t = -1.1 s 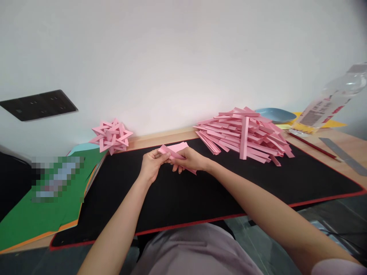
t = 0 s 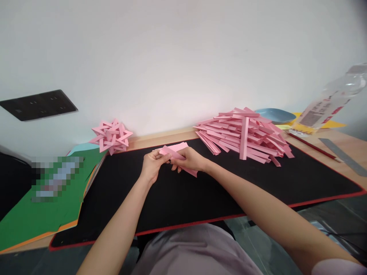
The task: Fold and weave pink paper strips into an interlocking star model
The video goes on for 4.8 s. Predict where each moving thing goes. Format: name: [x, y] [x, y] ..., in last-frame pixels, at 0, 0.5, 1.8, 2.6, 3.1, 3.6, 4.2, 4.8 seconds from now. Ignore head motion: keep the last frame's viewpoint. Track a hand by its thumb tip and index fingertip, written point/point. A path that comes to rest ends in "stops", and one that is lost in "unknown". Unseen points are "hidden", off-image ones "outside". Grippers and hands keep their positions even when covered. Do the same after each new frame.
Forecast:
folded pink paper strip: [178, 158] [180, 157] [180, 158] [180, 158] [178, 158] [168, 151] stops
left hand: [173, 156]/[170, 154] [168, 154]/[168, 152] [168, 152]/[166, 154] [171, 155]/[169, 156] [173, 156]/[169, 155] [166, 151]/[163, 149] [172, 156]/[170, 157] [172, 155]/[170, 157]

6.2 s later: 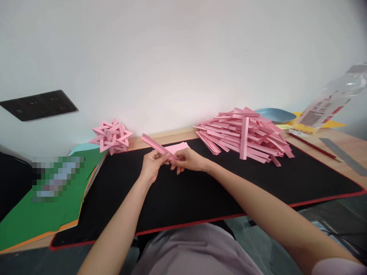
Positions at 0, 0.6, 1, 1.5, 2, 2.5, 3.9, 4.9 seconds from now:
left hand: [171, 155]/[169, 154] [172, 154]/[169, 155] [173, 156]/[171, 155] [173, 156]/[170, 156] [173, 156]/[171, 155] [173, 155]/[169, 157] [172, 155]/[170, 154] [165, 149]/[163, 150]
right hand: [169, 164]/[172, 165] [169, 162]/[172, 166] [168, 161]/[173, 165] [169, 161]/[173, 165] [169, 162]/[174, 165] [170, 162]/[170, 164] [171, 159]/[174, 161] [178, 150]/[177, 150]

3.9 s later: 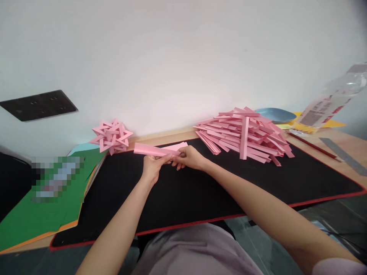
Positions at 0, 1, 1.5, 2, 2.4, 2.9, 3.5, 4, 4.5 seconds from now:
folded pink paper strip: [157, 151] [161, 148] [169, 146] [173, 150] [174, 151] [171, 154] [175, 144] stops
left hand: [172, 155]/[170, 154] [165, 149]/[163, 150] [169, 152]/[167, 150] [175, 158]/[173, 162] [175, 159]/[172, 167] [175, 158]/[171, 167] [172, 154]/[171, 153] [175, 155]/[174, 158] [173, 153]/[173, 155]
right hand: [171, 159]/[174, 161] [178, 150]/[177, 150] [180, 142]/[184, 140] [176, 152]/[179, 146] [175, 160]/[178, 143] [179, 149]/[177, 142] [177, 149]/[182, 142] [173, 158]/[175, 154] [176, 150]/[176, 148]

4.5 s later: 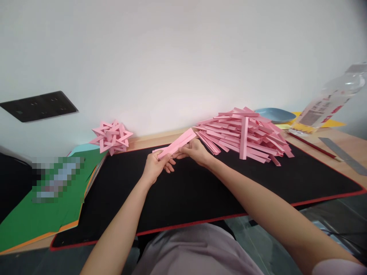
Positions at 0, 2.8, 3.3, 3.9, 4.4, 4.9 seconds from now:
folded pink paper strip: [177, 144] [183, 138] [173, 149] [176, 156] stops
left hand: [173, 154]/[173, 155] [163, 148]/[173, 151] [168, 146]/[166, 141] [168, 150]/[167, 146] stops
right hand: [176, 150]/[176, 149] [178, 144]/[179, 147] [172, 158]/[178, 161] [170, 161]/[172, 166] stops

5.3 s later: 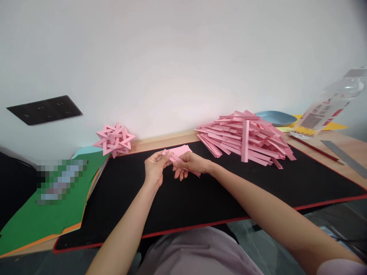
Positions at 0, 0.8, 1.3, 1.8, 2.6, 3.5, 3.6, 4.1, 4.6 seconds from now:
folded pink paper strip: [180, 162] [178, 161] [179, 163] [179, 163] [183, 163] [188, 169] stops
left hand: [171, 153]/[169, 152] [171, 152]/[168, 151] [171, 152]/[169, 152] [171, 153]/[169, 152] [170, 152]/[169, 152] [177, 159]/[173, 160] [178, 160]/[173, 161] [175, 155]/[174, 162] [175, 155]/[174, 163]

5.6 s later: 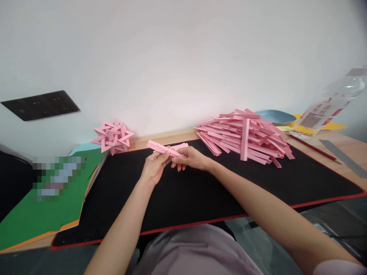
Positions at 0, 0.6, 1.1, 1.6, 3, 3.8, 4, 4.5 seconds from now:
right hand: [172, 160]/[173, 162] [171, 160]/[172, 163] [172, 159]/[172, 163] [173, 155]/[174, 154] [174, 164]/[171, 156] [173, 163]/[173, 156] stops

